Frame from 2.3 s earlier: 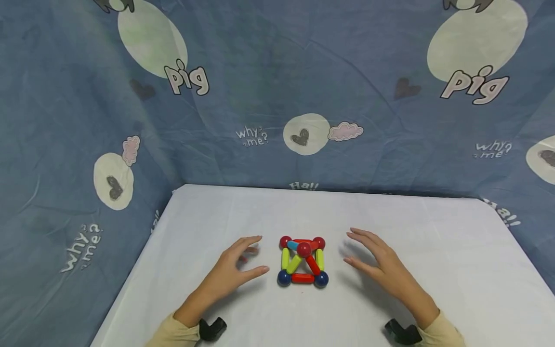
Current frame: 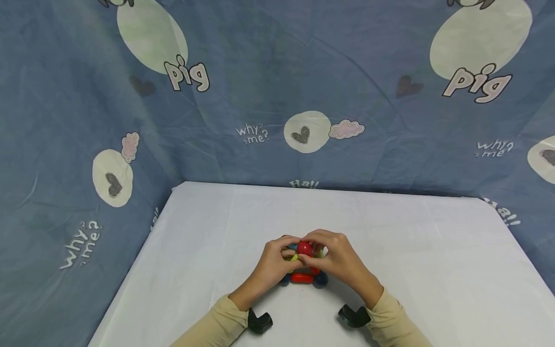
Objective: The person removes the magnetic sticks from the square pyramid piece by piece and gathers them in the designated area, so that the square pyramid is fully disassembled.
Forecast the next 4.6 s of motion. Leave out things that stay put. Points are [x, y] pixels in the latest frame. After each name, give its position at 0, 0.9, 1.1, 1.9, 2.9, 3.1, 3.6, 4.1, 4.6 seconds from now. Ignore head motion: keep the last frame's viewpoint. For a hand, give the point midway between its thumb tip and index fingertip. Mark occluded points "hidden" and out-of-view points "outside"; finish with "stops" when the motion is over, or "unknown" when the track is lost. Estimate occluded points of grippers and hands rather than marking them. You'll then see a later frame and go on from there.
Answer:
red magnetic ball: [304, 248] [311, 238] [312, 238] [334, 226] [344, 226] [344, 226] [347, 229] stops
right hand: [291, 250] [300, 238] [303, 236] [324, 226] [333, 225] [333, 225] [336, 217] [306, 253] [304, 258]

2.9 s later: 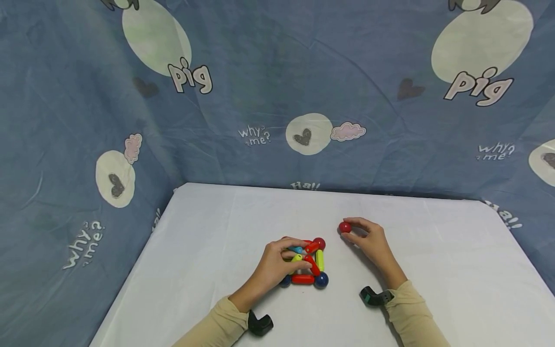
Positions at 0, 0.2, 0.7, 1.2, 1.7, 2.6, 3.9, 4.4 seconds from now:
yellow-green magnetic stick: [297, 259] [297, 259] [297, 259] [297, 259] [297, 259] [294, 263] [280, 250] [257, 246]
left hand: [302, 253] [302, 253] [302, 253] [302, 253] [301, 251] [287, 267] [271, 251] [247, 246]
right hand: [335, 227] [334, 227] [338, 218] [308, 255] [305, 260] stops

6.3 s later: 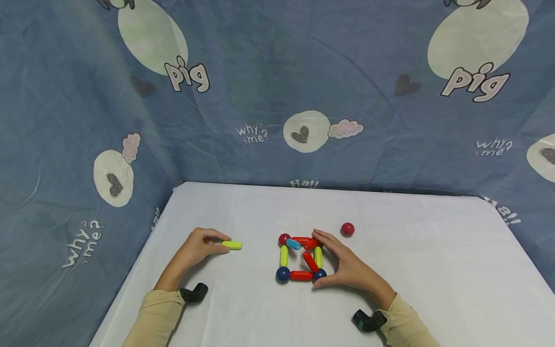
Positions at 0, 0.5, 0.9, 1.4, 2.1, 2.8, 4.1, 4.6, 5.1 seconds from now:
light blue magnetic stick: [293, 244] [293, 244] [293, 244] [293, 244] [293, 244] [293, 245] [291, 244] [285, 240] [264, 237]
left hand: [222, 243] [222, 244] [220, 243] [220, 242] [268, 241] [287, 245] [286, 245] [280, 241] [259, 237]

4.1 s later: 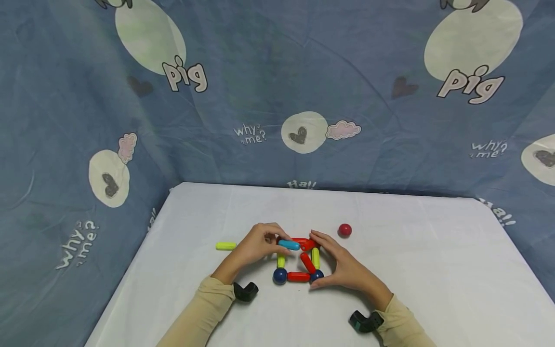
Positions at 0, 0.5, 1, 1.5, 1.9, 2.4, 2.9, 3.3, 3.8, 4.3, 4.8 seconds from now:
light blue magnetic stick: [289, 245] [283, 241] [262, 238] [252, 236] stops
left hand: [283, 246] [278, 241] [257, 238] [245, 237] [245, 237] [245, 237] [245, 237] [247, 237] [266, 239] [299, 259] [301, 263]

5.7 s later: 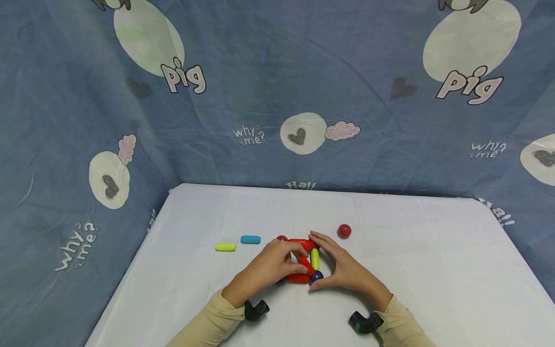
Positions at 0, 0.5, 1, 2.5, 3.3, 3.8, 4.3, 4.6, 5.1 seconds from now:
red magnetic stick: [306, 266] [306, 266] [306, 266] [270, 238] [210, 234] [211, 238] stops
left hand: [299, 263] [299, 265] [300, 265] [260, 238] [202, 233] [202, 236] [203, 237] [203, 236] [216, 231]

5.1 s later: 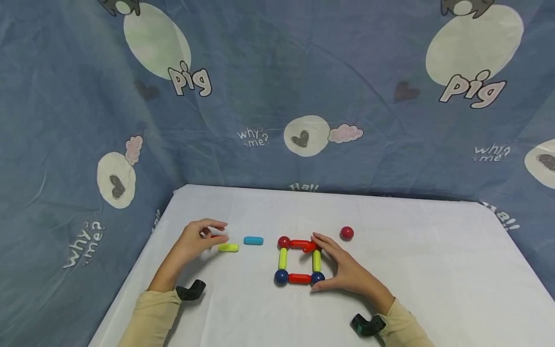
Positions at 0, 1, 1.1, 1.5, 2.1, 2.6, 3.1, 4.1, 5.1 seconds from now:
red magnetic stick: [310, 247] [310, 247] [310, 247] [309, 246] [309, 246] [309, 248] [307, 245] [244, 251] [217, 260]
left hand: [219, 232] [298, 243] [302, 246] [303, 249] [300, 246] [299, 247] [297, 245] [233, 250] [206, 258]

